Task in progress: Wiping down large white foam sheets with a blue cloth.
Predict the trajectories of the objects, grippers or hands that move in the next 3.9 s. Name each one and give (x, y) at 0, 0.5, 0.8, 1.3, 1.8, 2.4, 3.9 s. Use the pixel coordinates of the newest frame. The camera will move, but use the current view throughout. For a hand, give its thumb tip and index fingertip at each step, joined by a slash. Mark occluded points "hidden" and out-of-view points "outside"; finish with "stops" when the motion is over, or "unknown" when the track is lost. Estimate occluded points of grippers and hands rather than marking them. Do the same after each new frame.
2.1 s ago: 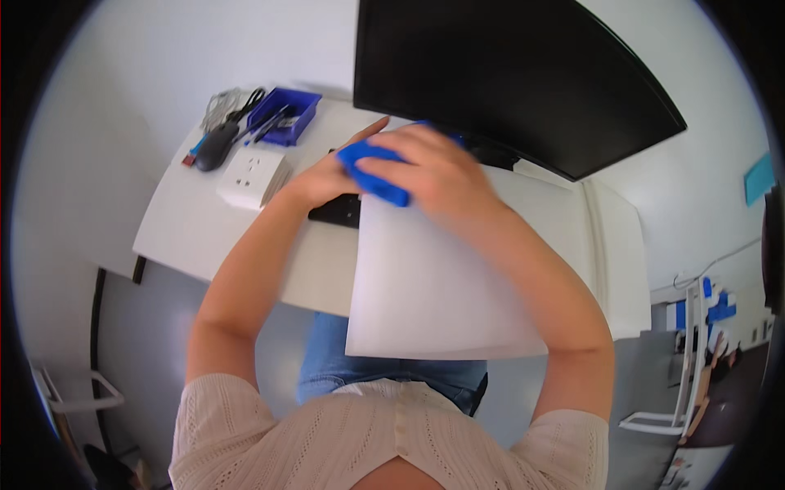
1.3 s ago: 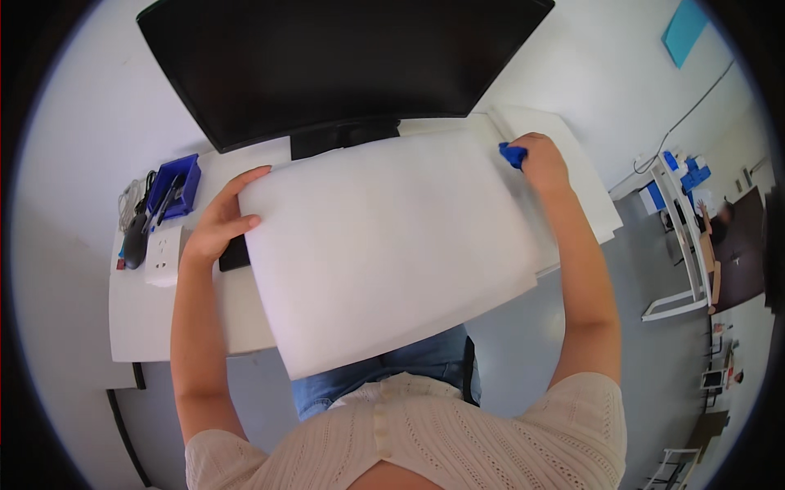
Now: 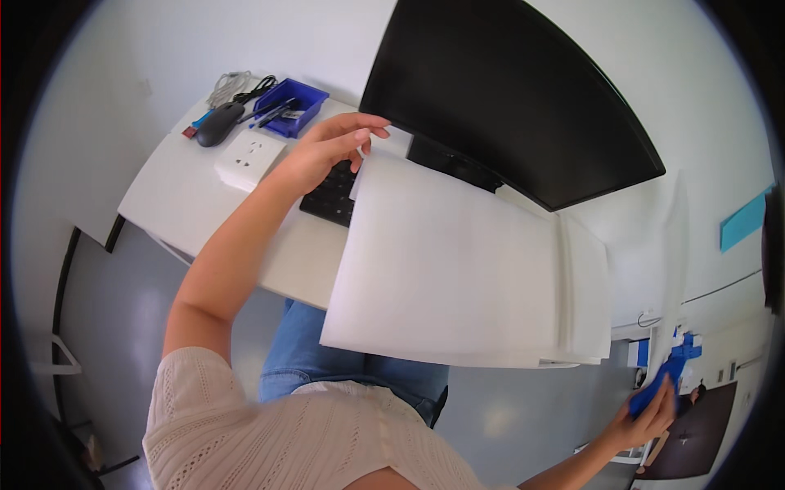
blue cloth: (656, 386) (532, 328) (521, 325) (436, 145) (369, 221) (387, 295) (495, 288)
white foam sheet: (671, 263) (461, 259) (440, 264) (428, 265) (430, 276) (449, 255) (435, 268)
left hand: (367, 130)/(385, 126) (375, 128)/(393, 143) (391, 163)/(393, 127) (393, 168)/(392, 153) (379, 157)/(389, 152) (385, 166)/(389, 134) (363, 168)/(380, 126)
right hand: (655, 388)/(669, 378) (512, 343)/(496, 339) (512, 352)/(506, 333) (442, 151)/(437, 125) (392, 239)/(360, 220) (365, 349)/(357, 330) (477, 316)/(478, 287)

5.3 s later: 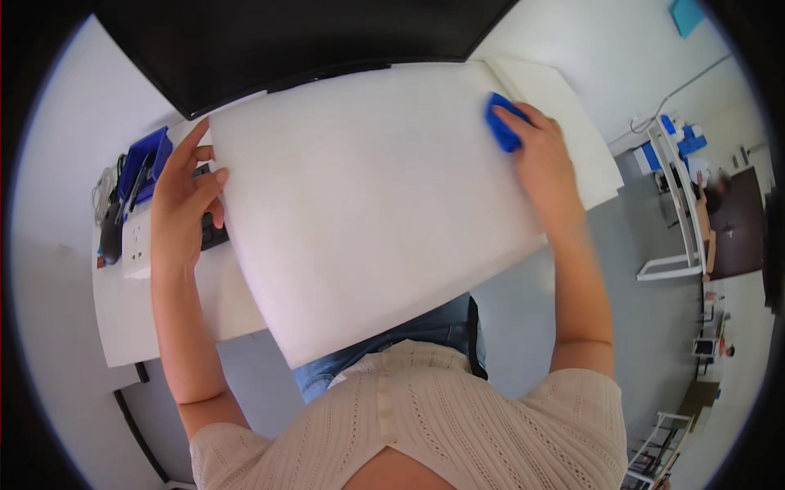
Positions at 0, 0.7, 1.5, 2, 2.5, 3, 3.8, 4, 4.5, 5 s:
blue cloth: (503, 122) (245, 212) (404, 69) (294, 112) (526, 73) (521, 98) (373, 79) (365, 88) (485, 104) (585, 270)
white foam sheet: (368, 202) (375, 190) (364, 208) (373, 214) (379, 201) (371, 198) (372, 217) (364, 215) (374, 213) (378, 215)
left hand: (221, 173)/(207, 128) (222, 162)/(217, 130) (228, 156)/(220, 135) (227, 168)/(218, 135) (227, 169)/(218, 134) (226, 169)/(223, 132) (221, 165)/(225, 126) (216, 170)/(221, 131) (222, 163)/(222, 130) (220, 164)/(221, 132)
right hand: (523, 140)/(503, 112) (263, 240)/(234, 230) (449, 91)/(395, 59) (325, 129)/(287, 111) (546, 85)/(529, 72) (506, 89)/(496, 80) (398, 91)/(371, 73) (401, 103)/(358, 85) (512, 120)/(478, 96) (607, 279)/(580, 257)

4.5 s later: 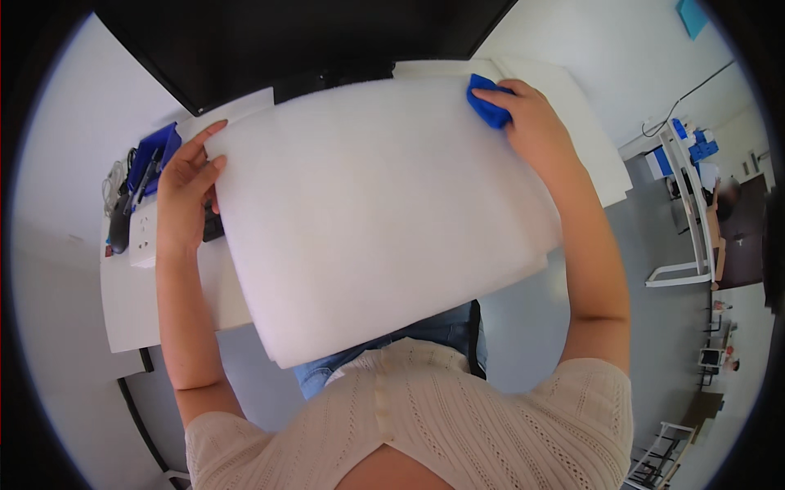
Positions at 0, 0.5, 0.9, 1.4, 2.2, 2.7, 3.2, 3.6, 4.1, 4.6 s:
blue cloth: (488, 102) (588, 273) (464, 67) (473, 256) (407, 74) (344, 279) (482, 280) (308, 102) (246, 175) (346, 352)
white foam sheet: (374, 208) (380, 211) (385, 209) (381, 211) (384, 209) (388, 195) (394, 193) (391, 193) (400, 208) (401, 184)
left hand: (225, 157)/(226, 125) (223, 158)/(225, 128) (229, 160)/(230, 123) (229, 156)/(228, 121) (237, 158)/(228, 116) (234, 153)/(227, 115) (222, 139)/(237, 122) (225, 138)/(242, 119) (223, 136)/(242, 112) (225, 148)/(235, 116)
right hand: (515, 118)/(481, 93) (611, 283)/(583, 259) (491, 84)/(458, 59) (513, 267)/(472, 266) (437, 80)/(400, 60) (385, 281)/(350, 295) (535, 288)/(476, 284) (330, 106)/(288, 92) (287, 162)/(241, 186) (374, 401)/(366, 393)

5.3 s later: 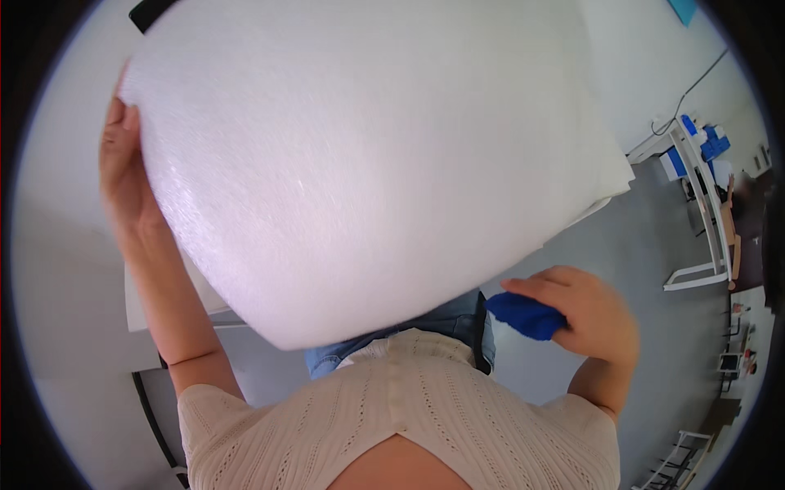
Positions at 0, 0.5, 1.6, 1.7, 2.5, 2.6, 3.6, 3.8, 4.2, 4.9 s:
blue cloth: (525, 315) (593, 231) (292, 296) (300, 291) (367, 232) (319, 263) (418, 172) (275, 263) (345, 168) (266, 235)
white foam sheet: (362, 159) (409, 146) (376, 200) stops
left hand: (132, 119)/(145, 71) (204, 248)/(201, 230) (264, 311)/(231, 257) (251, 307)/(234, 257) (246, 140)/(258, 107) (252, 135)/(265, 106) (239, 121)/(246, 107) (254, 126)/(261, 112) (264, 137)/(270, 123) (234, 119)/(272, 113)
right hand: (545, 323)/(510, 290) (606, 240)/(600, 195) (301, 341)/(281, 332) (305, 338)/(289, 327) (382, 252)/(360, 218) (351, 278)/(321, 254) (437, 190)/(408, 152) (311, 280)/(278, 265) (373, 182)/(346, 161) (295, 238)/(264, 240)

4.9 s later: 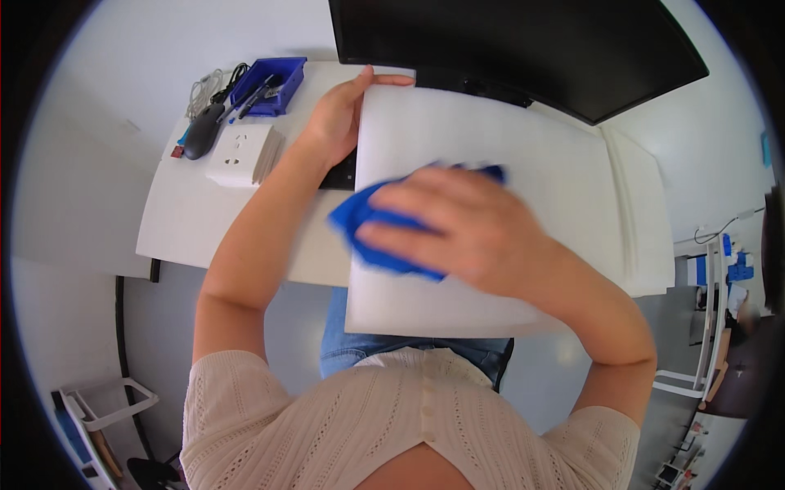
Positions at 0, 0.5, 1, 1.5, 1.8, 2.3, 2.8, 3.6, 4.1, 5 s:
blue cloth: (386, 227) (394, 97) (437, 91) (607, 160) (524, 105) (578, 153) (583, 128) (598, 331) (629, 179) (524, 181)
left hand: (365, 64)/(408, 78) (345, 55)/(397, 80) (385, 87)/(400, 80) (391, 97)/(398, 76) (387, 95)/(395, 80) (389, 96)/(398, 80) (389, 96)/(397, 81) (383, 91)/(389, 78) (391, 95)/(396, 85) (400, 95)/(405, 73)
right hand: (419, 245)/(384, 233) (409, 114)/(392, 96) (441, 109)/(432, 90) (614, 164)/(604, 147) (546, 132)/(531, 99) (590, 178)/(580, 147) (605, 151)/(585, 118) (614, 353)/(594, 335) (647, 201)/(635, 159) (562, 195)/(517, 181)

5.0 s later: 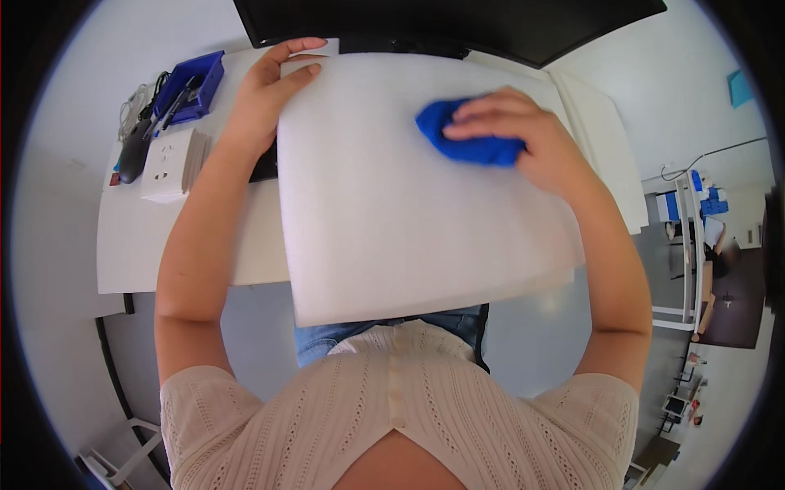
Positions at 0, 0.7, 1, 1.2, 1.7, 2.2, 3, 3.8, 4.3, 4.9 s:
blue cloth: (466, 135) (613, 248) (482, 72) (350, 60) (310, 105) (329, 259) (628, 152) (473, 280) (598, 301) (568, 177)
white foam sheet: (417, 190) (417, 190) (417, 190) (417, 190) (417, 190) (417, 190) (417, 190) (417, 190) (417, 190) (432, 178)
left hand: (319, 69)/(323, 45) (315, 61)/(327, 49) (296, 38)/(332, 42) (261, 34)/(325, 34) (290, 52)/(325, 37) (309, 73)/(331, 31) (304, 77)/(333, 49) (321, 78)/(330, 57) (292, 61)/(301, 42) (311, 186)/(284, 180)
right hand: (512, 144)/(458, 135) (615, 251)/(600, 209) (504, 85)/(474, 53) (383, 59)/(344, 43) (350, 101)/(292, 103) (354, 323)/(319, 319) (634, 166)/(624, 114) (504, 302)/(459, 309) (606, 297)/(606, 277) (551, 183)/(549, 161)

